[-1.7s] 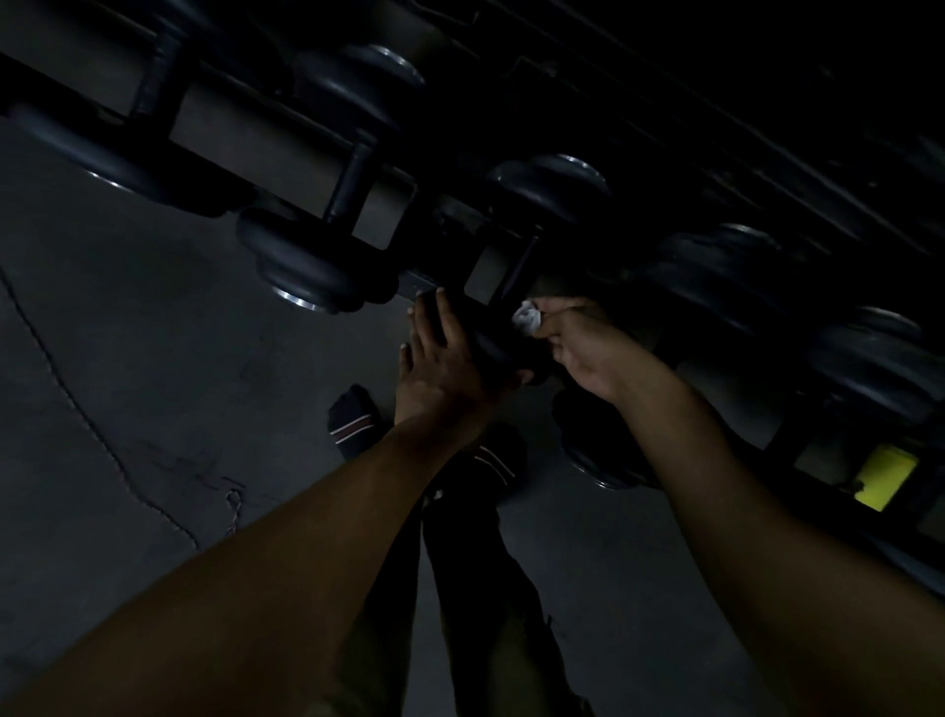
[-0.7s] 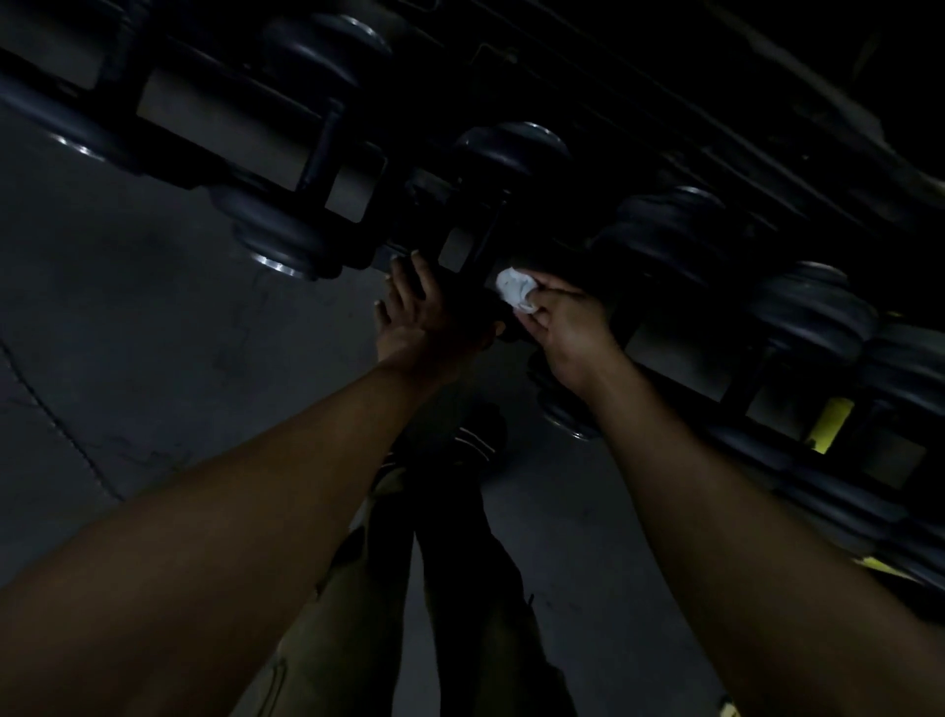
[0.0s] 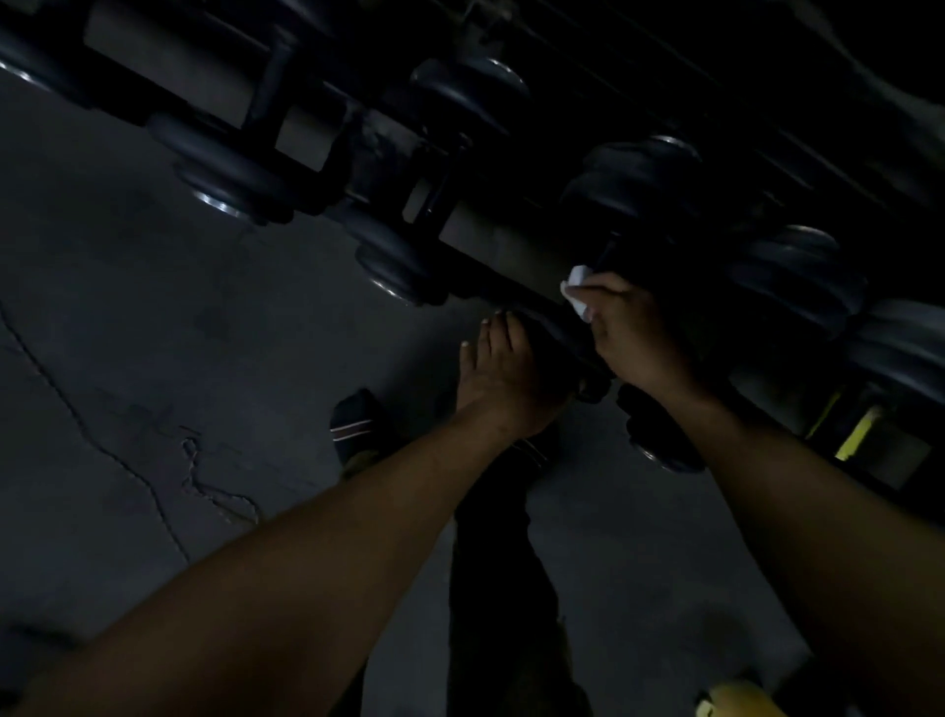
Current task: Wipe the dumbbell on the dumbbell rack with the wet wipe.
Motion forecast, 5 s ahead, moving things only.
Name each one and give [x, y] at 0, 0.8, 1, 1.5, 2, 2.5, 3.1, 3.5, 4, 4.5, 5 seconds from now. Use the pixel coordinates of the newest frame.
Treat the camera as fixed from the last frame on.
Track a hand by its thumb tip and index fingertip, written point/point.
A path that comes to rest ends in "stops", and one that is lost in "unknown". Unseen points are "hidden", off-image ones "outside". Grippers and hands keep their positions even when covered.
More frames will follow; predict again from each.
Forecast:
white wet wipe: [577, 290] [583, 289] [609, 252] [609, 249] [622, 269] [610, 300] [589, 270] [610, 304] [626, 268] [600, 310] [590, 258]
left hand: [583, 376]/[505, 305] [608, 374]/[509, 304] stops
right hand: [593, 310]/[569, 290] [624, 330]/[576, 294] [628, 304]/[606, 256] [625, 311]/[614, 245] [616, 299]/[606, 275] [602, 324]/[609, 315] [613, 310]/[596, 277] [616, 327]/[609, 308] [621, 292]/[616, 257] [598, 309]/[595, 322] [598, 292]/[580, 254]

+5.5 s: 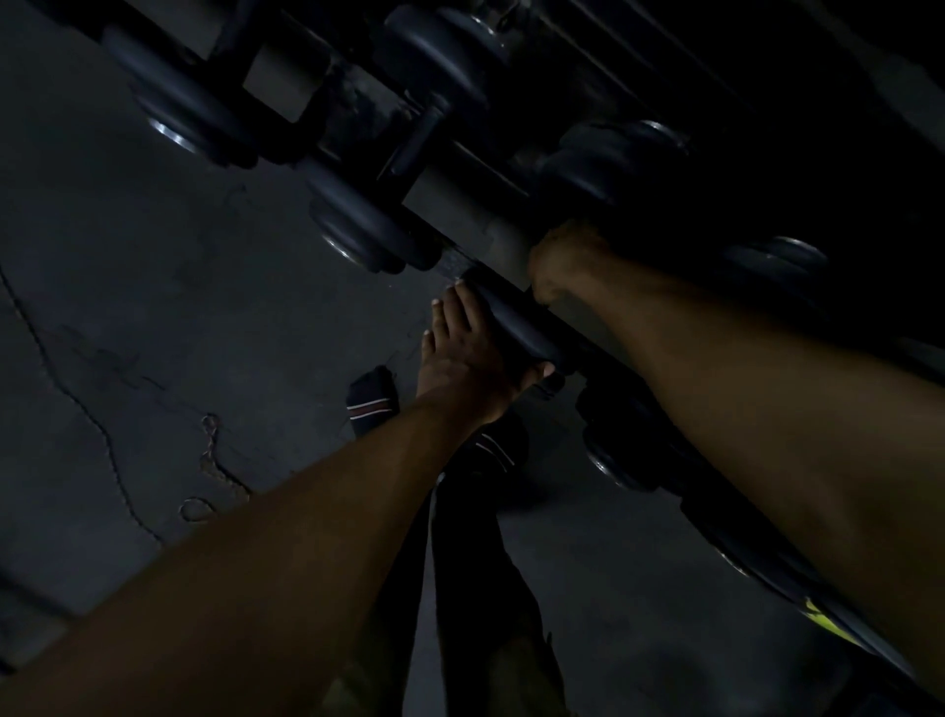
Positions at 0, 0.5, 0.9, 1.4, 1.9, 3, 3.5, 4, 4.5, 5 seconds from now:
white wet wipe: [537, 259] [519, 277] [556, 302] [597, 260] [568, 304] [676, 397] [674, 383] [690, 386] [728, 354] [731, 370]
left hand: [552, 365]/[460, 277] [554, 363]/[459, 276] [555, 364]/[460, 277] [557, 365]/[463, 278] [552, 367]/[464, 275] [689, 479]/[615, 389] [707, 460]/[614, 379] [712, 464]/[622, 382] stops
right hand: [542, 294]/[561, 269] [555, 297]/[512, 281] [567, 315]/[538, 301] [578, 289]/[582, 256] [557, 305]/[548, 311] [687, 393]/[679, 385] [701, 416]/[664, 399] [679, 406]/[683, 408] [727, 372]/[723, 351] [726, 354]/[719, 365]

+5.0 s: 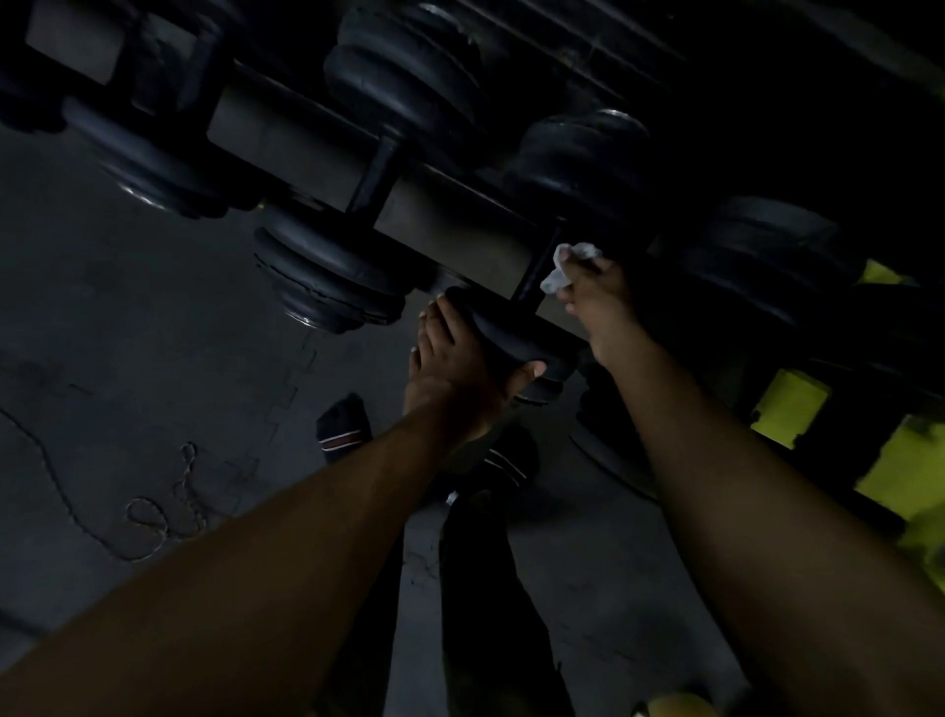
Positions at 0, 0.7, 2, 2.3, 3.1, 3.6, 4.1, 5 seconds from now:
white wet wipe: [569, 265] hidden [495, 287] [488, 285] [574, 246] [558, 271] [525, 280] [551, 308]
right hand: [560, 249]/[555, 262] [545, 312]/[523, 308] [535, 288]/[491, 278] [496, 294]/[479, 292] [567, 244]/[560, 236] [533, 275]/[538, 278] [510, 294]/[529, 297] [550, 311]/[558, 320]

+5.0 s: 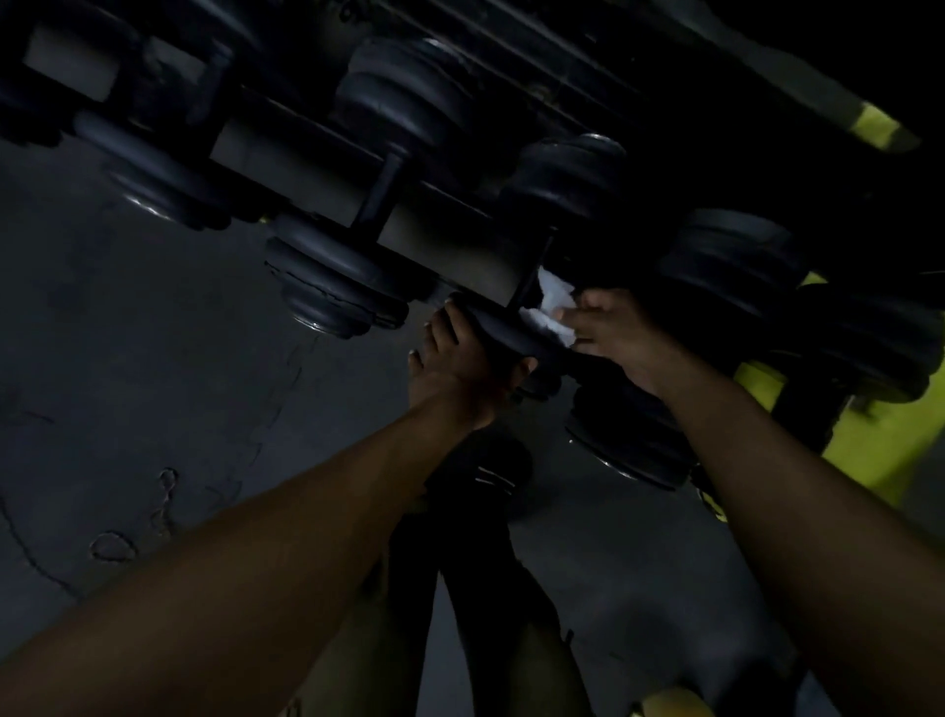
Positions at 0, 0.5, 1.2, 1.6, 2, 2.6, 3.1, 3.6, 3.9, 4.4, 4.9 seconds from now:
white wet wipe: [552, 308] [653, 345] [658, 354] [658, 348] [697, 328] [696, 368] [678, 372] [660, 342] [686, 373] [690, 326] [677, 305]
left hand: [534, 358]/[449, 299] [630, 424]/[563, 350] [707, 442]/[607, 364] [716, 443]/[608, 364] [709, 443]/[607, 363] stops
right hand: [552, 310]/[558, 319] [652, 341]/[666, 329] [669, 363]/[678, 372] [693, 362]/[667, 352] [711, 354]/[696, 326] [686, 369]/[694, 372] [671, 372]/[682, 372] [685, 382]/[663, 363] [671, 383]/[680, 377] [707, 367]/[691, 332] [670, 345]/[663, 319]

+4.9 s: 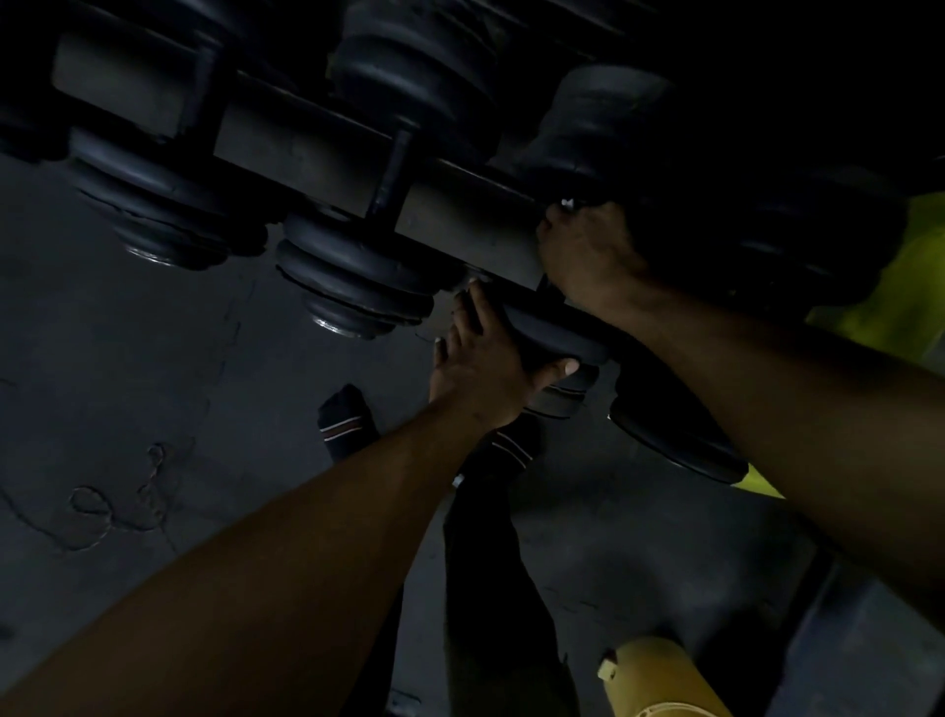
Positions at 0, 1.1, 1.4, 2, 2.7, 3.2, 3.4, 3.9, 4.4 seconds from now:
white wet wipe: [567, 204] [574, 293] [549, 258] [571, 292] [652, 322] [725, 349] [765, 361] [765, 344] [738, 334]
left hand: [580, 361]/[474, 278] [579, 363]/[473, 277] [579, 364]/[475, 276] [583, 363]/[472, 278] [578, 363]/[471, 277] [587, 415]/[542, 317] [640, 445]/[594, 346] [763, 440]/[662, 347] [774, 441]/[664, 345]
right hand: [561, 254]/[557, 225] [580, 310]/[571, 312] [584, 289]/[584, 263] [563, 297]/[574, 293] [587, 296]/[577, 302] [725, 350]/[721, 341] [768, 370]/[763, 347] [784, 337]/[775, 317] [741, 335]/[735, 327]

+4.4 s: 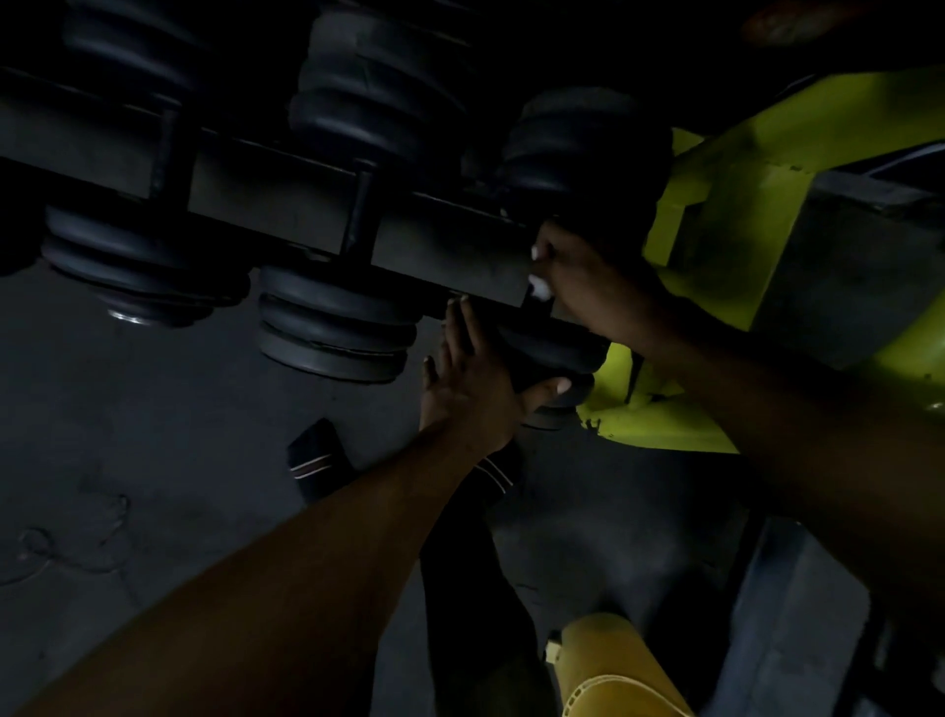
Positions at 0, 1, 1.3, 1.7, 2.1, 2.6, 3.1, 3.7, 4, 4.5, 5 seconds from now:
white wet wipe: [539, 276] [562, 238] [567, 249] [547, 295] [525, 277] [564, 298] [537, 284] hidden hidden hidden [528, 282]
right hand: [540, 277]/[537, 271] [568, 262]/[566, 236] [567, 234]/[560, 255] [534, 292]/[552, 299] [566, 305]/[553, 284] [561, 305]/[546, 295] [546, 296]/[529, 282] [558, 298]/[566, 294] [525, 285]/[523, 273] [550, 308]/[524, 306] [564, 292]/[555, 278]

